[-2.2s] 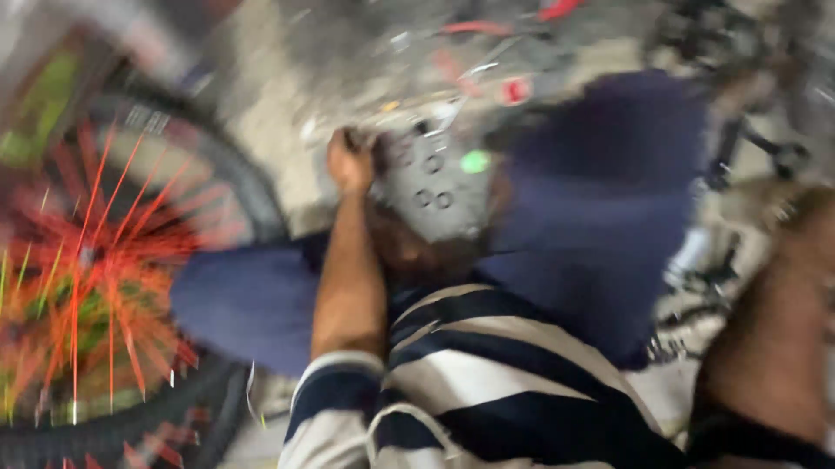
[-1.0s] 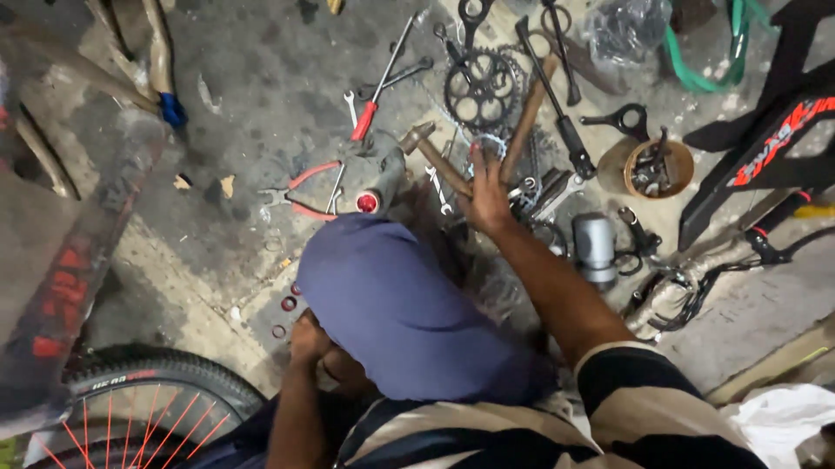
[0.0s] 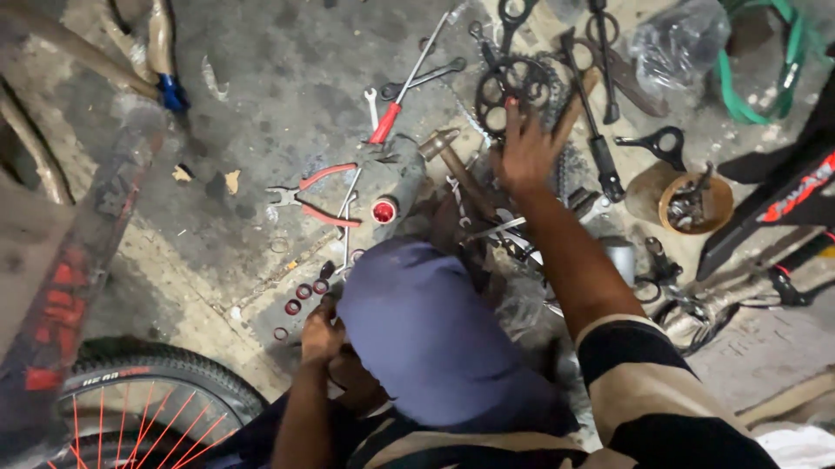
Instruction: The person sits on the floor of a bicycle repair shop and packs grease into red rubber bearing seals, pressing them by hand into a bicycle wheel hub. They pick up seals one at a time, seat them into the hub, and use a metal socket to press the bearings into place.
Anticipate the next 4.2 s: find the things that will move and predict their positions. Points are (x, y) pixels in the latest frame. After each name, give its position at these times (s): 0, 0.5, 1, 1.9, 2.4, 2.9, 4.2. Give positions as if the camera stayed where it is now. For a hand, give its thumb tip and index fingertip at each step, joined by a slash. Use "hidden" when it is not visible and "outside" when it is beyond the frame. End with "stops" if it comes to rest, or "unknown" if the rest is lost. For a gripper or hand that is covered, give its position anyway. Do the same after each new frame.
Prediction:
red bearing ring: hidden hidden hidden (217, 414) (205, 411) (208, 411) (224, 440)
black chainring with crank: (511, 94) (537, 53) (524, 58) stops
left hand: (347, 307)/(339, 293) (352, 301)/(340, 290) (340, 291)/(326, 280) (225, 440)/(199, 383) (218, 430)/(182, 394) (225, 431)/(187, 395) (236, 462)/(198, 415)
right hand: (494, 143)/(512, 92) (519, 122)/(532, 68) (493, 134)/(537, 76) (297, 425)/outside (270, 440)/outside (266, 464)/outside (304, 414)/outside

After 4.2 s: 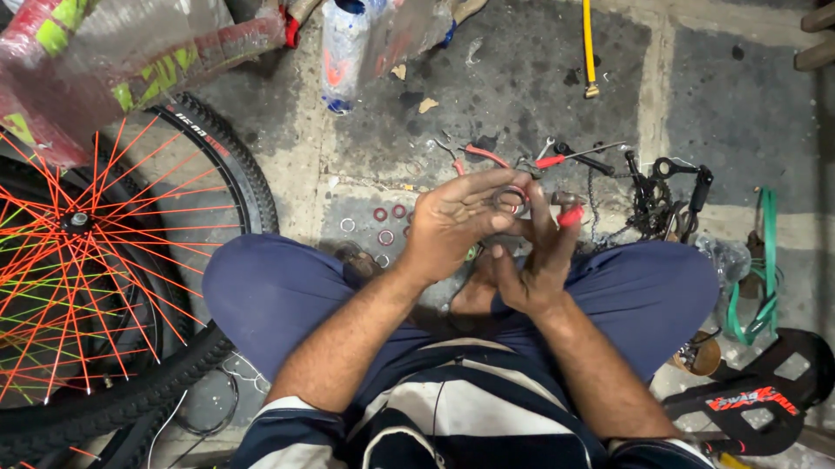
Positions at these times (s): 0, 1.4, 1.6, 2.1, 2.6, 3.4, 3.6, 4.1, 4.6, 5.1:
right hand: (505, 246)/(581, 219) (517, 246)/(572, 205) (521, 241)/(546, 198) (518, 253)/(570, 200) (532, 223)/(580, 151) (513, 240)/(594, 208) (507, 246)/(576, 211) (534, 228)/(584, 154) (535, 253)/(541, 203) (520, 275)/(593, 212)

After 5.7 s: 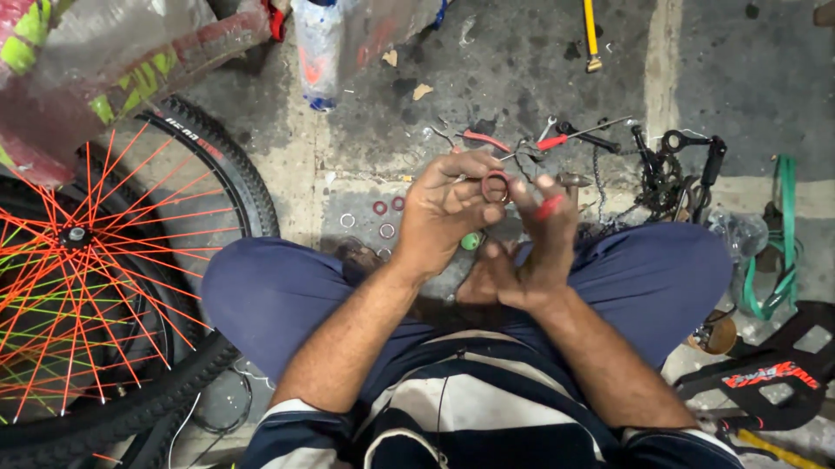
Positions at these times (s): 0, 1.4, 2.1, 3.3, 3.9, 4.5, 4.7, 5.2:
red bearing ring: (494, 188) (494, 201) (492, 187) (490, 180) (440, 210) (413, 226) (407, 230) (407, 230)
left hand: (494, 213)/(480, 172) (493, 223)/(494, 185) (488, 213)/(475, 175) (486, 203)/(473, 168) (439, 226)/(445, 205) (439, 223)/(449, 203) (422, 203)/(417, 193) (417, 251)/(410, 252)
right hand: (498, 244)/(546, 204) (508, 238)/(561, 182) (513, 256)/(589, 188) (515, 270)/(574, 191) (555, 185)/(625, 145) (559, 191)/(609, 147) (589, 193)/(624, 156) (639, 206)/(622, 188)

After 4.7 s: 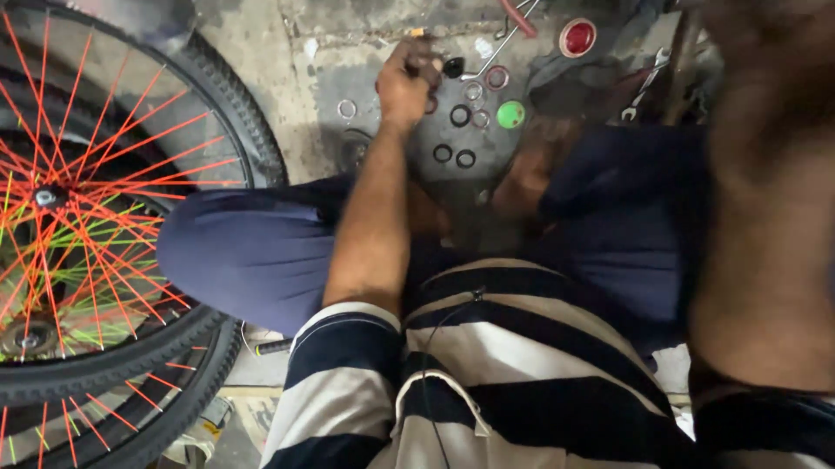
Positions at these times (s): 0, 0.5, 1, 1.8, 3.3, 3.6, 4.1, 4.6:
left hand: (442, 60)/(434, 44) (443, 127)/(437, 126) (477, 178)/(483, 152) (445, 168)/(442, 141) (465, 139)/(471, 106) (456, 144)/(463, 108) (479, 133)/(482, 108) (474, 144)/(475, 124)
right hand: (719, 75)/outside (822, 137)/(798, 79) (749, 288)/outside (748, 146)/outside (791, 0)/outside outside outside (716, 98)/outside

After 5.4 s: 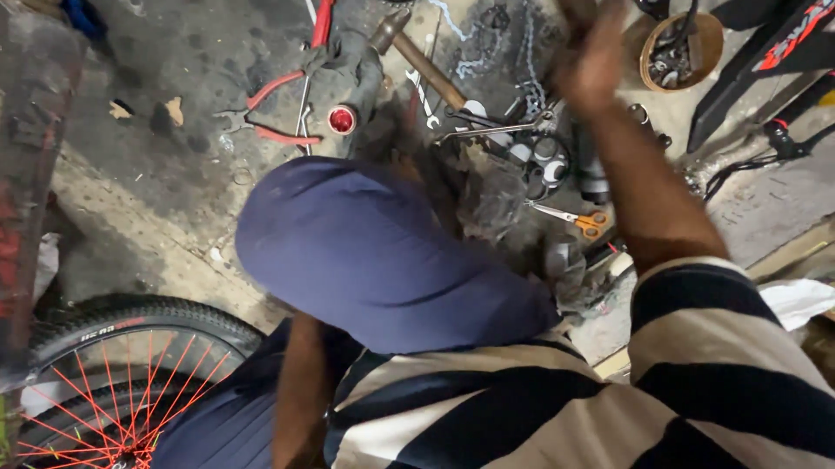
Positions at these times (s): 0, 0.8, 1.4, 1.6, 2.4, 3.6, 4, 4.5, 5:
long wooden-handled hammer: (574, 33) (584, 50) (550, 140) stops
small crumpled clear plastic bag: (491, 195) (491, 195) (511, 236) (541, 259) hidden hidden hidden hidden hidden
left hand: (342, 233)/(329, 222) (342, 237)/(328, 231) (344, 237)/(329, 235) (347, 240)/(332, 239) (234, 243)/(229, 253) (298, 241)/(287, 238) (279, 253)/(275, 250) (194, 331)/(219, 306) (204, 334)/(231, 309)
right hand: (555, 35)/outside (555, 82)/outside (497, 230)/(506, 167) (533, 229)/(562, 175) (405, 55)/outside (277, 32)/(267, 19) (231, 53)/(239, 47) (267, 37)/(254, 24) (257, 60)/(263, 54)

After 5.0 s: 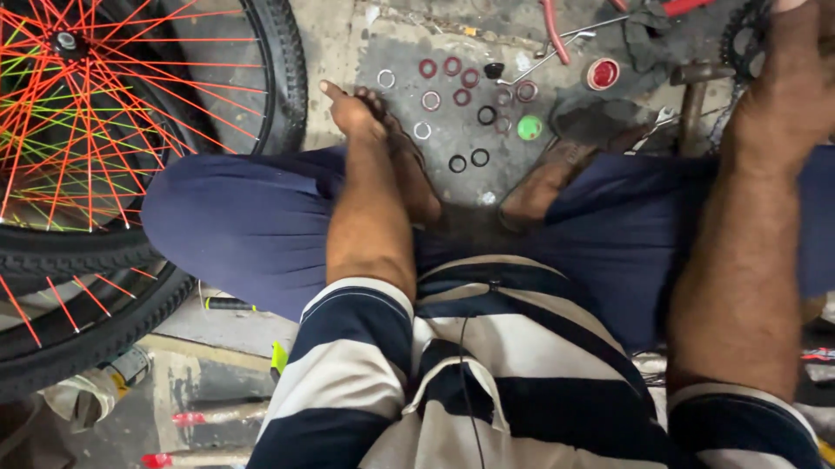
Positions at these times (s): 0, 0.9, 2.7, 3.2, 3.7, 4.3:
red bicycle fork with mudguard: (215, 436) (215, 436) outside outside outside hidden
left hand: (305, 68)/(351, 83) outside/(353, 22) (224, 427)/(209, 421) unknown
right hand: (794, 6)/(777, 5) (815, 8)/outside unknown

